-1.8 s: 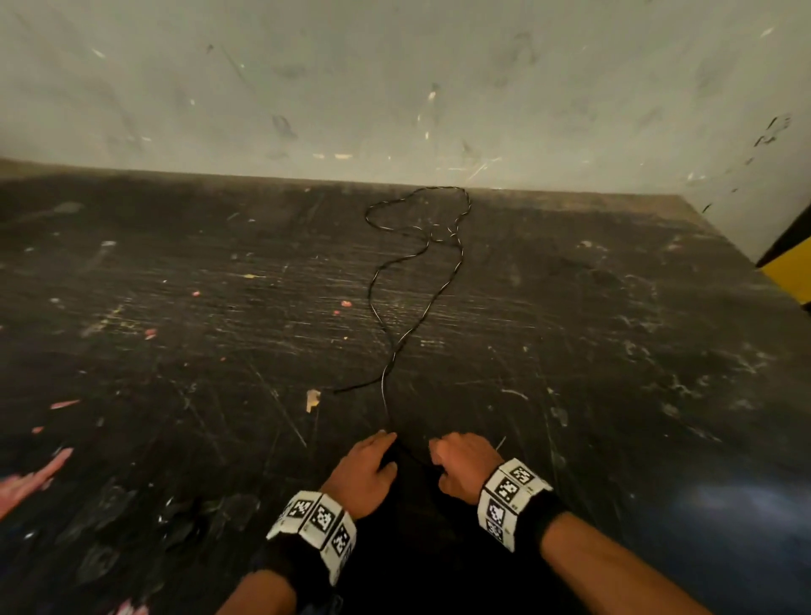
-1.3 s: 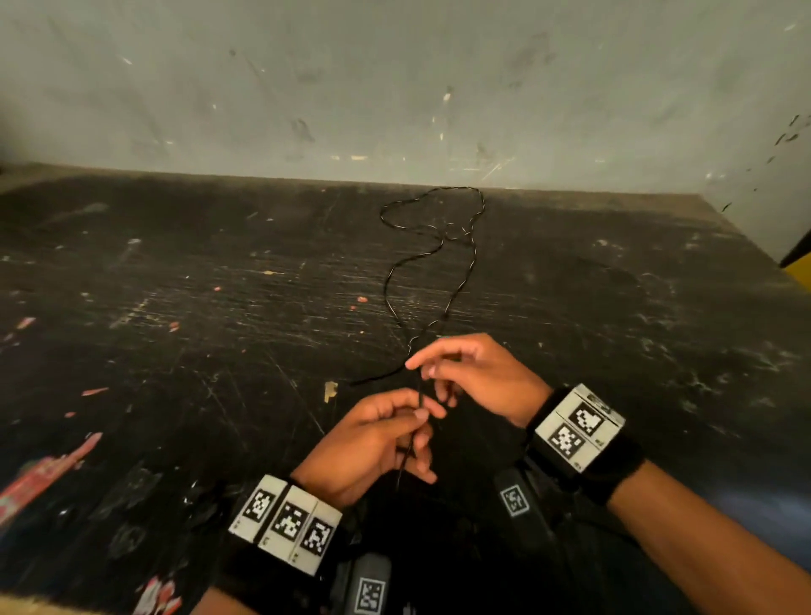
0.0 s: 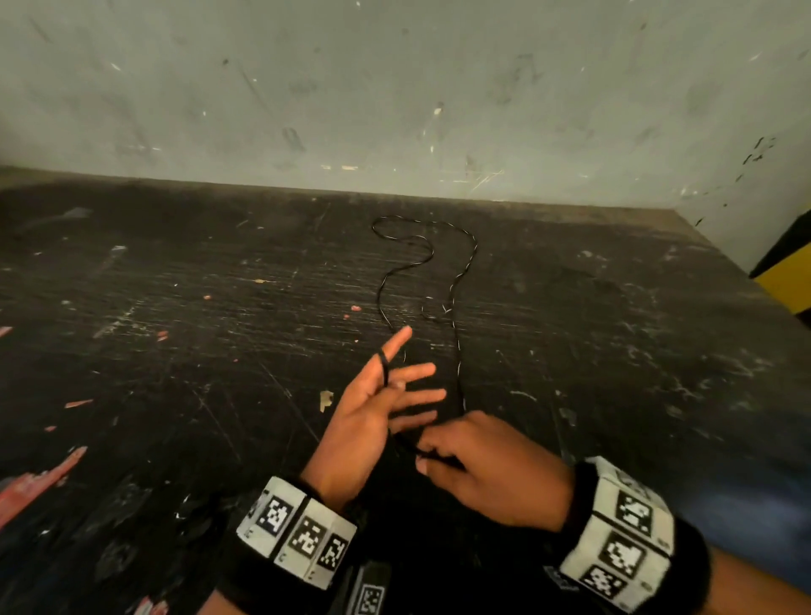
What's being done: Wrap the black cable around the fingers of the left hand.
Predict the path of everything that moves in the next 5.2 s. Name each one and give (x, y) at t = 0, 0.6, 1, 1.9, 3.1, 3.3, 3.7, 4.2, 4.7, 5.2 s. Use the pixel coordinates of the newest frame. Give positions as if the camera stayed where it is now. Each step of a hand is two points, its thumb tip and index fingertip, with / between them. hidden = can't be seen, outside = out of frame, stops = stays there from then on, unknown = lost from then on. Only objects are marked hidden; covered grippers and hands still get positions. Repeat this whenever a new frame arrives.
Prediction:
black cable: (437, 298) (424, 346) (408, 342) (400, 355) (349, 314) (296, 295) (360, 302) (344, 265) (378, 296) (401, 358)
left hand: (403, 380)/(415, 330) (409, 376)/(465, 361) (370, 317)/(390, 283) (345, 294)/(444, 273) (274, 226)/(387, 211) (208, 215)/(335, 196) (345, 222)/(405, 184) (321, 176)/(387, 147) (389, 235)/(379, 180) (415, 292)/(477, 280)
right hand: (415, 463)/(430, 473) (455, 334)/(455, 343) (389, 475)/(380, 472) (430, 382)/(426, 383) (424, 349)/(417, 350) (511, 280)/(487, 296) (433, 351)/(431, 290) (415, 314)/(414, 364) (392, 363)/(428, 385) (459, 265)/(456, 274)

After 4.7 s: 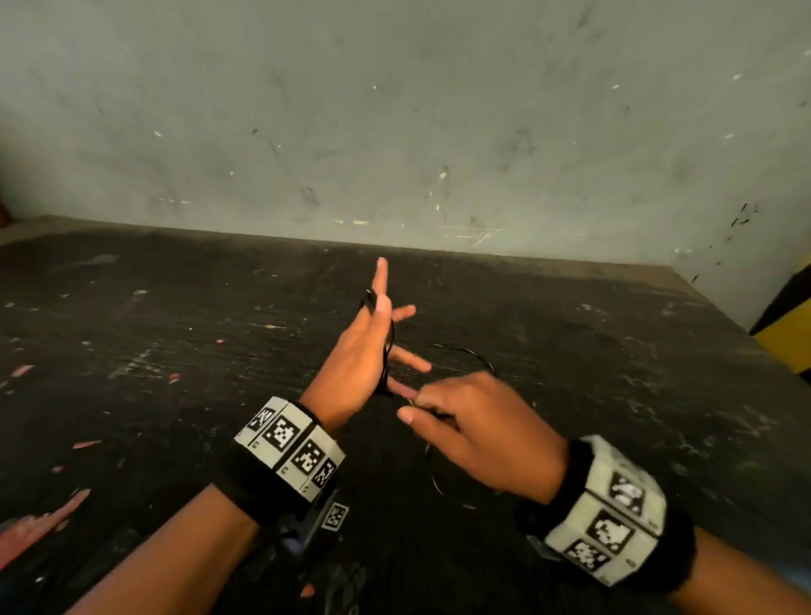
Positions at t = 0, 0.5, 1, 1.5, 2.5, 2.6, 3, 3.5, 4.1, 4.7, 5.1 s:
black cable: (385, 349) (406, 410) (385, 341) (414, 368) (394, 325) (417, 347) (407, 373) (402, 284) (433, 374) (391, 275) (414, 357)
left hand: (399, 299)/(391, 250) (420, 352)/(476, 340) (372, 275)/(400, 246) (433, 356)/(440, 320) (392, 243)/(406, 233) (433, 305)/(442, 287) (411, 298)/(493, 322) (382, 198)/(399, 195) (442, 307)/(513, 311) (394, 213)/(406, 169) (422, 301)/(494, 289)
right hand: (398, 414)/(431, 437) (460, 325)/(458, 332) (395, 432)/(391, 437) (477, 359)/(482, 360) (408, 389)/(435, 399) (425, 381)/(441, 388) (473, 285)/(485, 294) (409, 385)/(419, 389) (488, 250)/(522, 253) (410, 343)/(431, 357) (482, 215)/(515, 211)

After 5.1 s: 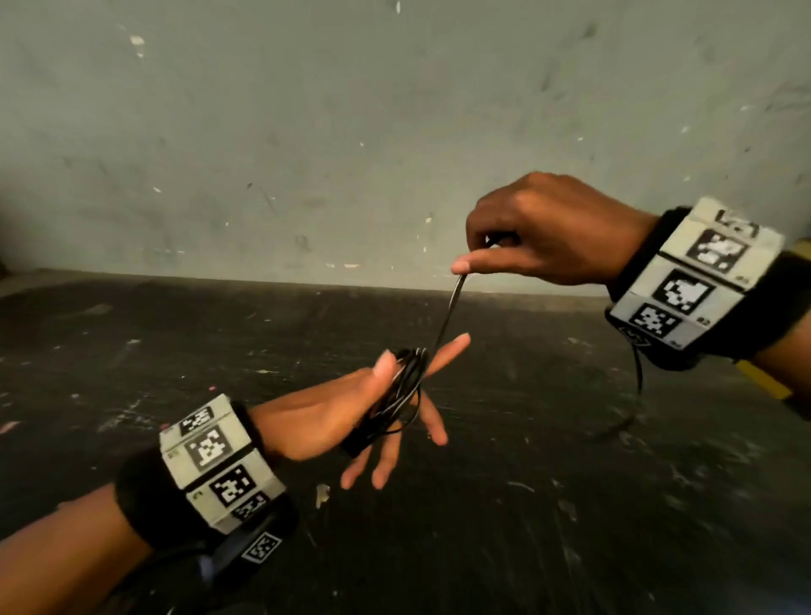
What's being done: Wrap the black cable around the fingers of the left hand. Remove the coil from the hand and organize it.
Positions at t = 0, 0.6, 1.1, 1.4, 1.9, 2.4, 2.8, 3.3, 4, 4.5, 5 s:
black cable: (397, 396) (374, 279) (382, 372) (368, 304) (382, 343) (398, 417) (370, 439) (340, 452) (162, 570) outside outside
black velcro strap: hidden hidden hidden hidden hidden hidden hidden hidden hidden outside (142, 554)
left hand: (399, 345)/(467, 330) (363, 220)/(384, 183) (362, 289)/(472, 309) (402, 275)/(397, 224) (418, 312)/(397, 276) (392, 323)/(459, 378) (386, 345)/(417, 415) (342, 357)/(357, 413) (157, 491)/(150, 530) (48, 605)/outside (153, 565)/(109, 606)
right hand: (452, 266)/(483, 259) (380, 378)/(400, 390) (435, 281)/(459, 295) (386, 365)/(381, 376) (426, 423)/(426, 411) (399, 450)/(406, 434) (376, 440)/(389, 434) (347, 402)/(357, 407) (174, 493)/(174, 498) outside/(174, 611) (145, 572)/(136, 573)

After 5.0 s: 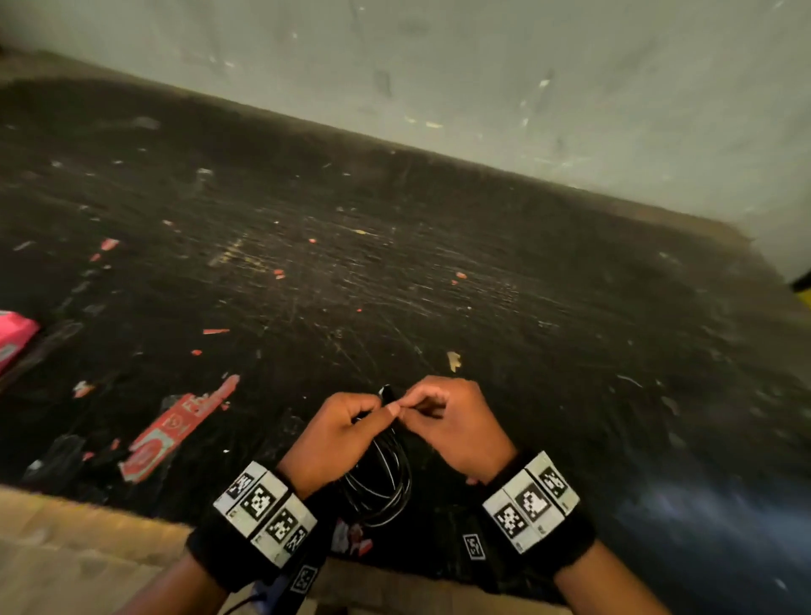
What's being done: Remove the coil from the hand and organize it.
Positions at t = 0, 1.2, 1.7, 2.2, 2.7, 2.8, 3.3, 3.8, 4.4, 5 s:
black cable: (378, 472) (441, 377) (429, 378) (435, 377) (441, 401) (440, 406) (437, 378) (389, 383) (308, 426) (386, 396)
black velcro strap: (390, 396) (498, 342) (431, 344) (437, 342) (454, 338) (458, 344) (478, 340) (428, 394) hidden hidden
left hand: (396, 406)/(375, 434) (433, 301)/(431, 340) (415, 289)/(420, 286) (432, 294)/(414, 293) (450, 325)/(439, 359) (449, 329)/(443, 364) (455, 347)/(452, 327) (376, 360)/(369, 372) (317, 423)/(307, 412) (393, 406)/(390, 393)
right hand: (396, 411)/(392, 411) (472, 374)/(477, 362) (441, 351)/(434, 353) (440, 342)/(439, 348) (443, 350)/(453, 348) (445, 355)/(457, 353) (475, 340)/(487, 318) (431, 399)/(430, 388) (382, 452)/(376, 451) (405, 399)/(398, 395)

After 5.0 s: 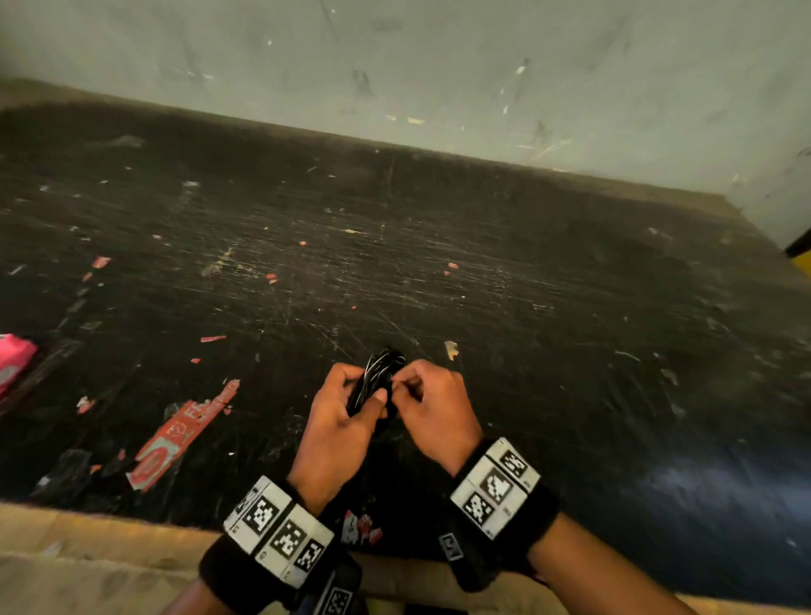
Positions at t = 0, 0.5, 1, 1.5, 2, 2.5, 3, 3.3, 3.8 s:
black cable: (378, 383) (380, 384) (373, 385) (378, 378) (390, 391) (399, 409) (416, 426) (485, 394) (572, 418)
black velcro strap: (394, 384) (396, 368) (421, 374) (407, 362) (393, 340) (400, 357) (432, 371) (525, 376) (610, 416)
left hand: (384, 392)/(381, 379) (373, 375)/(379, 366) (357, 359)/(366, 363) (359, 330)/(366, 332) (378, 339)/(396, 352) (391, 366)/(404, 365) (421, 372)/(434, 378) (450, 387)/(456, 392) (531, 404)/(531, 396)
right hand: (396, 384)/(389, 382) (401, 389)/(395, 349) (399, 385)/(391, 377) (389, 371)/(378, 356) (402, 379)/(388, 366) (407, 363)/(404, 351) (436, 373)/(447, 359) (527, 376)/(534, 368) (616, 425)/(623, 418)

